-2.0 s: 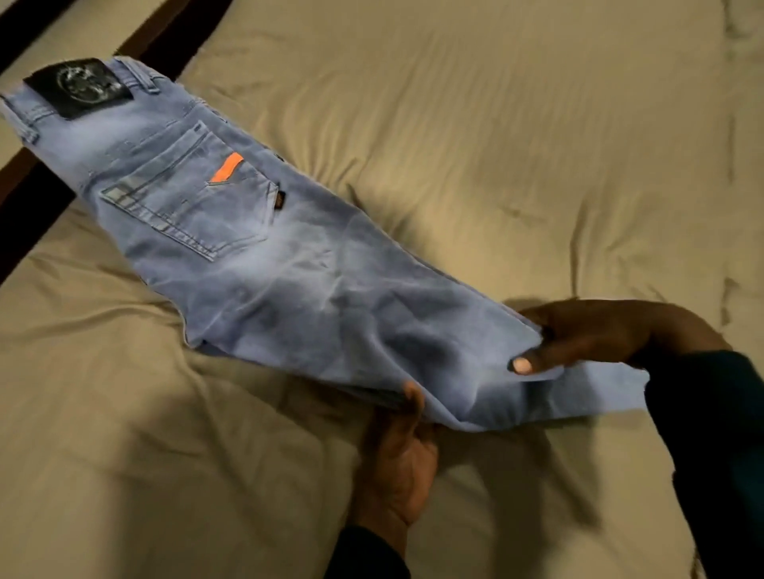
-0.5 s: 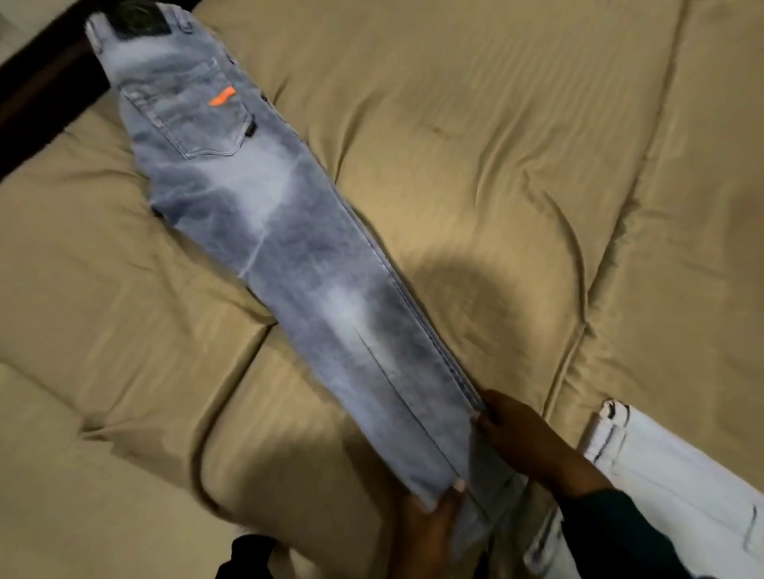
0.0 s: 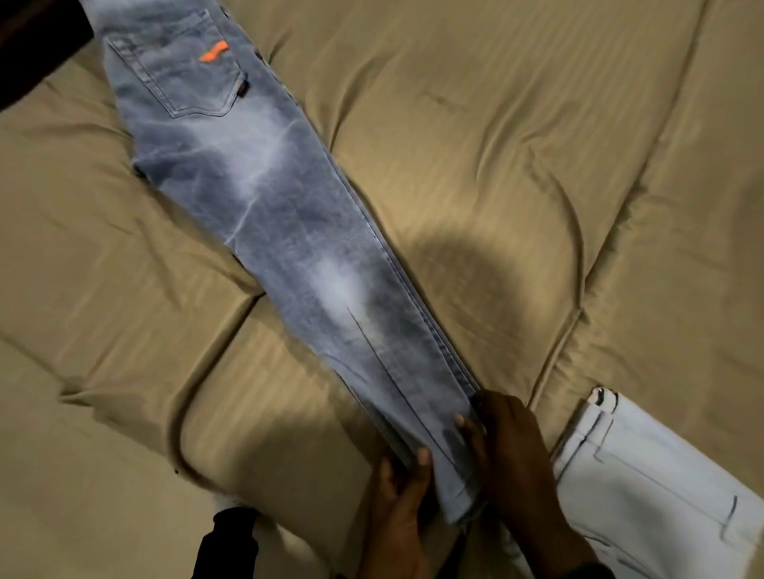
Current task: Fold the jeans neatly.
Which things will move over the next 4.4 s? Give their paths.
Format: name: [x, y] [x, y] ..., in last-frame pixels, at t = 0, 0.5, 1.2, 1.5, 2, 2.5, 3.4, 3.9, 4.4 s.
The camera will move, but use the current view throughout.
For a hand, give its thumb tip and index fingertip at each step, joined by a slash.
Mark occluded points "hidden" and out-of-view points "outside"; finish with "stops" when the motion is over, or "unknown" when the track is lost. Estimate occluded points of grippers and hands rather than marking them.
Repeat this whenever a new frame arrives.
blue jeans with orange tag: [292, 221] [295, 222] [285, 224] [293, 231] [298, 220] [293, 213] [201, 94] [221, 113] [233, 123]
left hand: [436, 442]/[419, 438] [402, 442]/[388, 436] [412, 444]/[412, 447] [448, 492]/[439, 466] [450, 474]/[441, 458] [409, 326]/[399, 276] [271, 114]/[256, 162] [314, 165]/[323, 123] [325, 228]/[335, 186]
right hand: [459, 424]/[469, 405] [486, 453]/[501, 430] [420, 470]/[423, 460] [505, 471]/[523, 456] [491, 438]/[500, 434] [475, 434]/[483, 420] [315, 214]/[319, 202] [310, 251]/[340, 226] [316, 269]/[345, 238]

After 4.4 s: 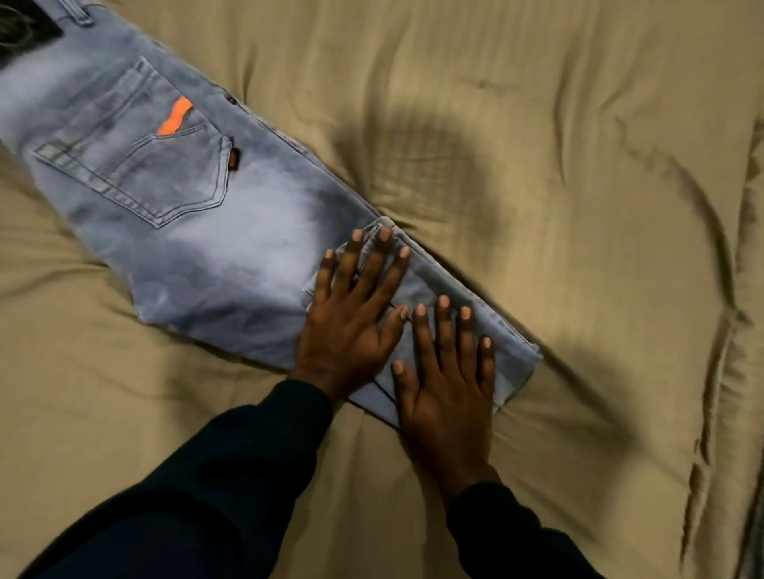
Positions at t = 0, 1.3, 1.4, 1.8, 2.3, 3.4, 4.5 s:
blue jeans with orange tag: [245, 215] [247, 224] [248, 224] [342, 311] [199, 222] [257, 240] [213, 270]
left hand: [400, 306]/[396, 250] [393, 296]/[401, 247] [391, 294]/[399, 245] [458, 368]/[468, 316] [238, 178]/[303, 233] [337, 286]/[345, 232] [181, 193]/[227, 196]
right hand: [407, 360]/[430, 311] [496, 388]/[504, 391] [488, 390]/[492, 384] [678, 475]/[651, 500] [223, 232]/[258, 261] [342, 313]/[375, 273] [214, 247]/[208, 208]

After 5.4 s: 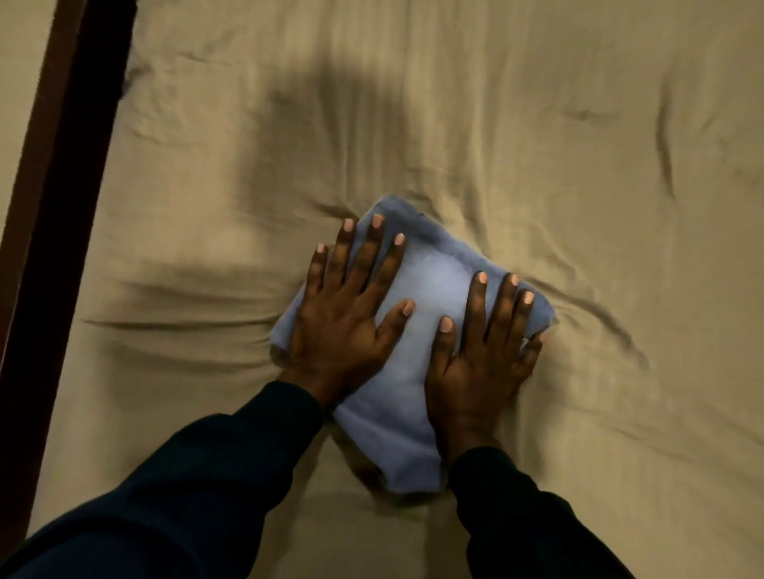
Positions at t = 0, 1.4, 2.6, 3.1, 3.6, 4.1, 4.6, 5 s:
blue jeans with orange tag: [408, 340] [470, 437] [448, 414] [448, 416] [558, 522] outside outside outside
left hand: [400, 300]/[387, 238] [335, 360]/[417, 369] [367, 324]/[360, 325] [375, 321]/[358, 315] [486, 524]/[479, 428] outside outside outside
right hand: [450, 319]/[487, 280] [479, 567]/[462, 509] [517, 314]/[522, 329] [511, 315]/[519, 324] [662, 492]/[616, 434] outside outside outside

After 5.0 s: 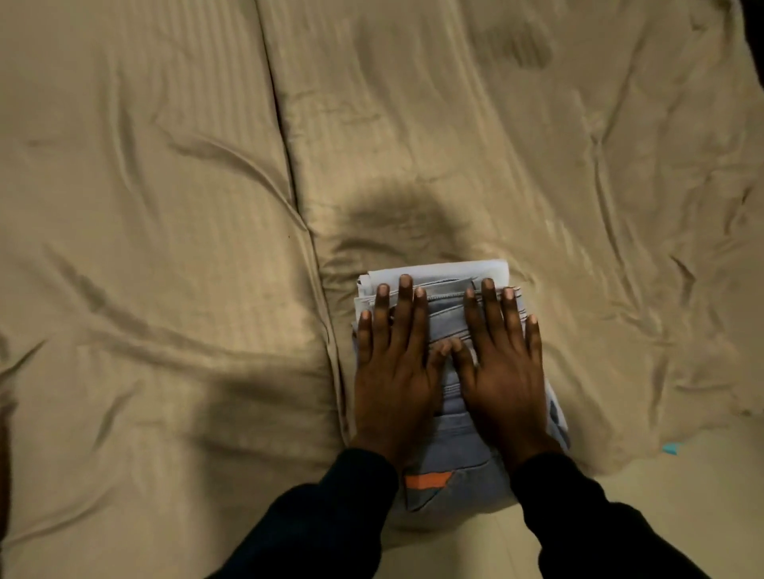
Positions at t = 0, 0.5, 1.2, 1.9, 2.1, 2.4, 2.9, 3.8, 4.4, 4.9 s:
blue jeans with orange tag: [451, 400] [448, 386] [447, 384] [464, 404] [459, 407] [473, 444] hidden hidden hidden hidden
folded light grey trousers: [432, 275] [432, 275] [432, 275] [436, 284] [431, 284] [441, 301] [342, 370] hidden hidden hidden
left hand: [436, 342]/[415, 294] [432, 338]/[407, 296] [431, 339]/[406, 300] [406, 356]/[384, 342] [413, 361]/[411, 336] [422, 425]/[400, 372] unknown
right hand: [458, 340]/[476, 291] [449, 338]/[467, 294] [447, 340]/[467, 295] [485, 341]/[491, 327] [481, 342]/[487, 317] [495, 380]/[480, 343] outside/[552, 517] unknown

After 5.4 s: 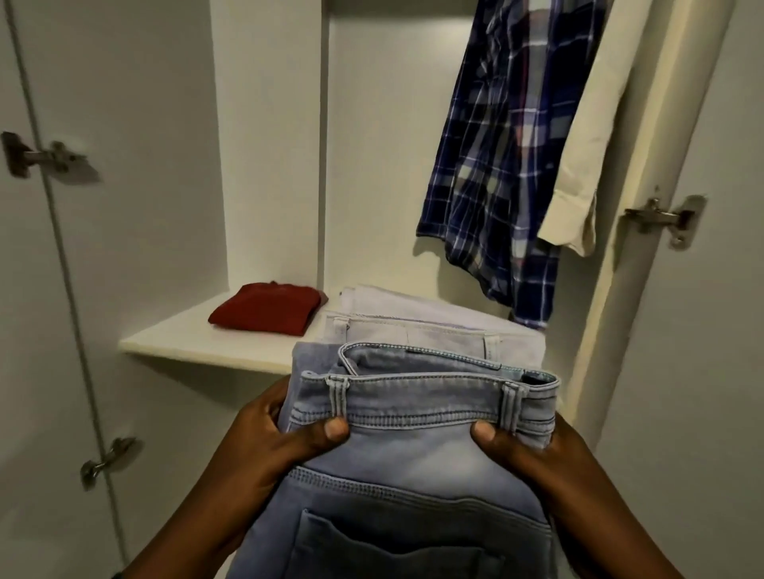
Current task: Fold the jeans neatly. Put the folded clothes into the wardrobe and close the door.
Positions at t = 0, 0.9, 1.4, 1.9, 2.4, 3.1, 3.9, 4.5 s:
blue jeans with orange tag: [412, 472] [372, 307] [379, 320] [379, 318] [377, 316] [369, 313] [369, 313] [374, 305]
folded light grey trousers: [432, 327] [372, 265] hidden hidden hidden hidden hidden hidden
left hand: [343, 433]/[346, 388] [349, 275]/[355, 283] [357, 285]/[355, 313] [379, 291]/[379, 283] [370, 296]/[360, 288] [221, 360]/[230, 360] [243, 375]/[247, 372] [345, 334]/[335, 321]
right hand: [476, 431]/[479, 372] [393, 285]/[390, 298] [393, 292]/[397, 313] [387, 288]/[393, 289] [389, 292]/[393, 293] [289, 358]/[279, 351] [310, 351]/[314, 338] [387, 340]/[390, 312]

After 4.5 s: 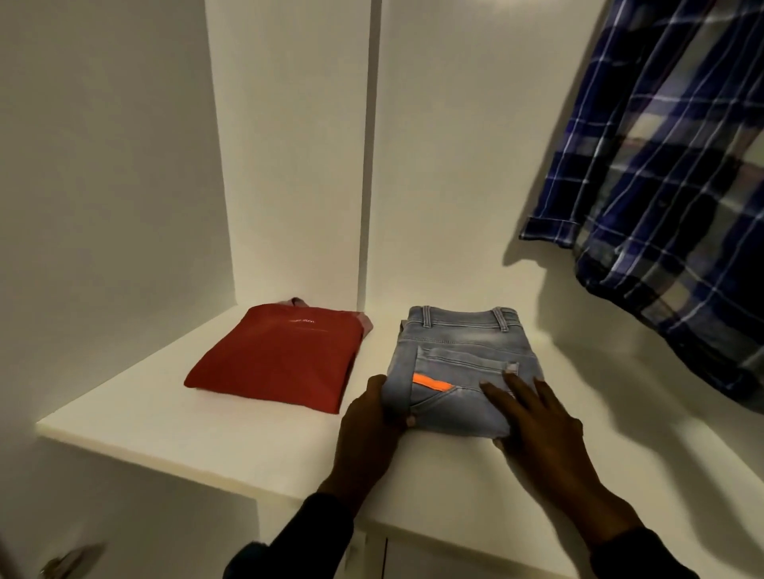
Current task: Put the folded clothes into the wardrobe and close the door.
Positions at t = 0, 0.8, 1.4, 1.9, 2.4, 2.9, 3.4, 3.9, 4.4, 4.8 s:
blue jeans with orange tag: [463, 370] [483, 412] stops
light wood wardrobe door with black handle: outside outside outside outside hidden hidden outside [63, 316] [106, 313] [56, 413]
left hand: [410, 416]/[391, 389] [266, 567]/[262, 527] unknown
right hand: [485, 433]/[487, 379] outside/[346, 560] unknown

